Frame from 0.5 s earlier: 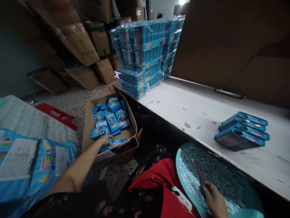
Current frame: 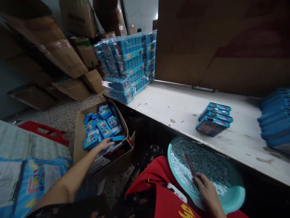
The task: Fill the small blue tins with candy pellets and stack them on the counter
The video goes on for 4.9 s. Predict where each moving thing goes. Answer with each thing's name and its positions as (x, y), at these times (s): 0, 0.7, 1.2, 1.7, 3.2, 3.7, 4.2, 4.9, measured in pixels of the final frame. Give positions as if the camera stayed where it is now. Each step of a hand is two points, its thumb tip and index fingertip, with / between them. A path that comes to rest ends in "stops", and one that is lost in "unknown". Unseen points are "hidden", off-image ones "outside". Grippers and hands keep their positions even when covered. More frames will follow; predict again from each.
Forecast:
metal scoop: (191, 167) (189, 165) (194, 165) hidden (205, 163) (205, 163) (203, 162) (200, 158)
small blue tin: (117, 139) (120, 123) (160, 160) (161, 157) (189, 157) (181, 149) (179, 148) (185, 155)
left hand: (115, 143)/(114, 140) (117, 125)/(118, 123) (161, 165)/(161, 157) (162, 160)/(160, 153) (190, 162)/(190, 153) (183, 154)/(180, 146) (180, 152)/(177, 144) (185, 159)/(186, 151)

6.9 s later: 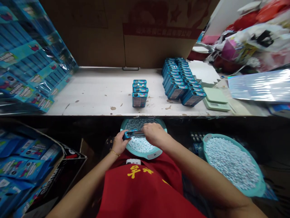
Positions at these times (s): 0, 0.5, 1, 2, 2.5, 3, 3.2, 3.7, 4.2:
metal scoop: (138, 133) (141, 139) (144, 140) (145, 139) (145, 139) (140, 141) (143, 139) (138, 135) (141, 136)
small blue tin: (130, 134) (123, 135) (124, 134) (129, 135) (126, 136) (121, 133) (119, 134) (128, 135) (129, 136)
left hand: (130, 138)/(129, 131) (124, 139)/(122, 133) (125, 138)/(123, 131) (129, 139)/(128, 131) (122, 139)/(124, 131) (122, 138)/(120, 131) (120, 138)/(118, 131) (127, 140)/(127, 132) (128, 139)/(128, 132)
right hand: (147, 132)/(144, 133) (148, 140)/(145, 141) (153, 142)/(147, 141) unknown

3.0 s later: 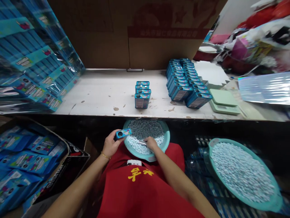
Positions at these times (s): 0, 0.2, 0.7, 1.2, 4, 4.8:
metal scoop: (142, 142) (146, 141) (139, 136) (143, 138) hidden (142, 137)
small blue tin: (123, 134) (121, 135) (131, 136) (131, 137) (148, 97) (148, 97)
small blue tin: hidden hidden hidden hidden (1, 198) (113, 145)
left hand: (124, 138)/(122, 131) (122, 138)/(120, 131) (129, 140)/(129, 133) (130, 140)/(130, 133) (20, 199)/(1, 189) (113, 145)/(112, 139)
right hand: (147, 144)/(144, 143) (152, 143)/(147, 141) (148, 137)/(144, 139) (155, 139)/(148, 139) unknown

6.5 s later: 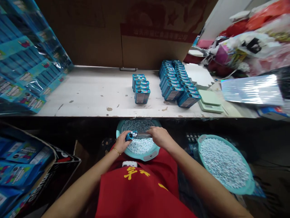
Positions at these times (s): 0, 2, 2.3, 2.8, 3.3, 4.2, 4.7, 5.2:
metal scoop: (143, 135) (140, 132) (142, 131) (137, 145) (141, 135) (135, 140) (141, 138) (137, 133)
small blue tin: (131, 136) (126, 134) (124, 133) (122, 133) (127, 134) (123, 133) (124, 133) (129, 135)
left hand: (130, 140)/(131, 132) (127, 137)/(127, 130) (125, 137)/(124, 129) (124, 136)/(122, 129) (127, 138)/(128, 130) (124, 137)/(123, 130) (125, 137)/(124, 129) (128, 139)/(130, 131)
right hand: (153, 134)/(148, 136) (148, 131)/(144, 131) (152, 132)/(147, 131) (145, 147)/(141, 146) (152, 137)/(146, 138) (143, 142)/(141, 144) (150, 141)/(145, 138) (145, 133)/(142, 132)

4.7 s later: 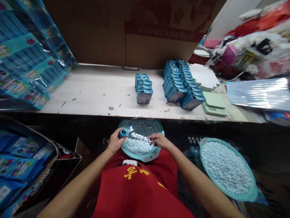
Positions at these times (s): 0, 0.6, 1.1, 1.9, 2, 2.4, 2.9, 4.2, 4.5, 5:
metal scoop: (142, 139) (138, 134) (137, 140) (138, 136) (138, 135) (147, 133) (144, 139) (137, 145) (138, 145) (137, 142)
small blue tin: (125, 133) (130, 135) (122, 133) (129, 135) (130, 135) (128, 135) (127, 126) (144, 102) stops
small blue tin: hidden hidden hidden hidden hidden hidden hidden outside (1, 166) (91, 153)
left hand: (126, 136)/(125, 129) (129, 139)/(131, 131) (124, 137)/(123, 130) (128, 138)/(130, 130) (128, 139)/(131, 131) (124, 139)/(128, 131) (129, 131)/(126, 122) (38, 164)/(34, 166) outside/(11, 158) (85, 155)/(95, 137)
right hand: (151, 142)/(145, 138) (146, 133)/(143, 133) (144, 143)/(142, 144) (148, 134)/(142, 136) (145, 133)/(141, 134) (159, 135)/(154, 136) (151, 141)/(146, 139) (144, 147)/(142, 145) (144, 147)/(142, 145) (145, 146)/(140, 144)

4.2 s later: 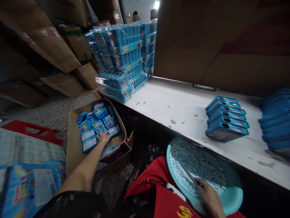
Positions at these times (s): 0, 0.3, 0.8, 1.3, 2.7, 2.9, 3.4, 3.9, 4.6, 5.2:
metal scoop: (187, 174) (188, 175) (190, 171) (193, 164) (212, 172) (220, 178) (195, 165) (230, 187) (214, 166) (222, 169)
small blue tin: (101, 129) (108, 127) (158, 154) (170, 162) (188, 158) (190, 159) (205, 179) (204, 181) (201, 175) (177, 153)
left hand: (113, 135)/(110, 134) (104, 128)/(110, 125) (157, 154)/(162, 141) (175, 173)/(169, 148) (190, 169)/(188, 146) (191, 173)/(193, 151) (195, 176)/(190, 159) (206, 184)/(203, 174) (200, 189)/(199, 163) (179, 154)/(175, 147)
right hand: (197, 184)/(193, 179) (198, 184)/(193, 179) (201, 184)/(192, 176) (205, 177)/(198, 175) (227, 177)/(218, 171) (248, 193)/(229, 186) (202, 177)/(195, 170) (239, 207)/(230, 197) (205, 175)/(202, 171) (232, 185)/(224, 178)

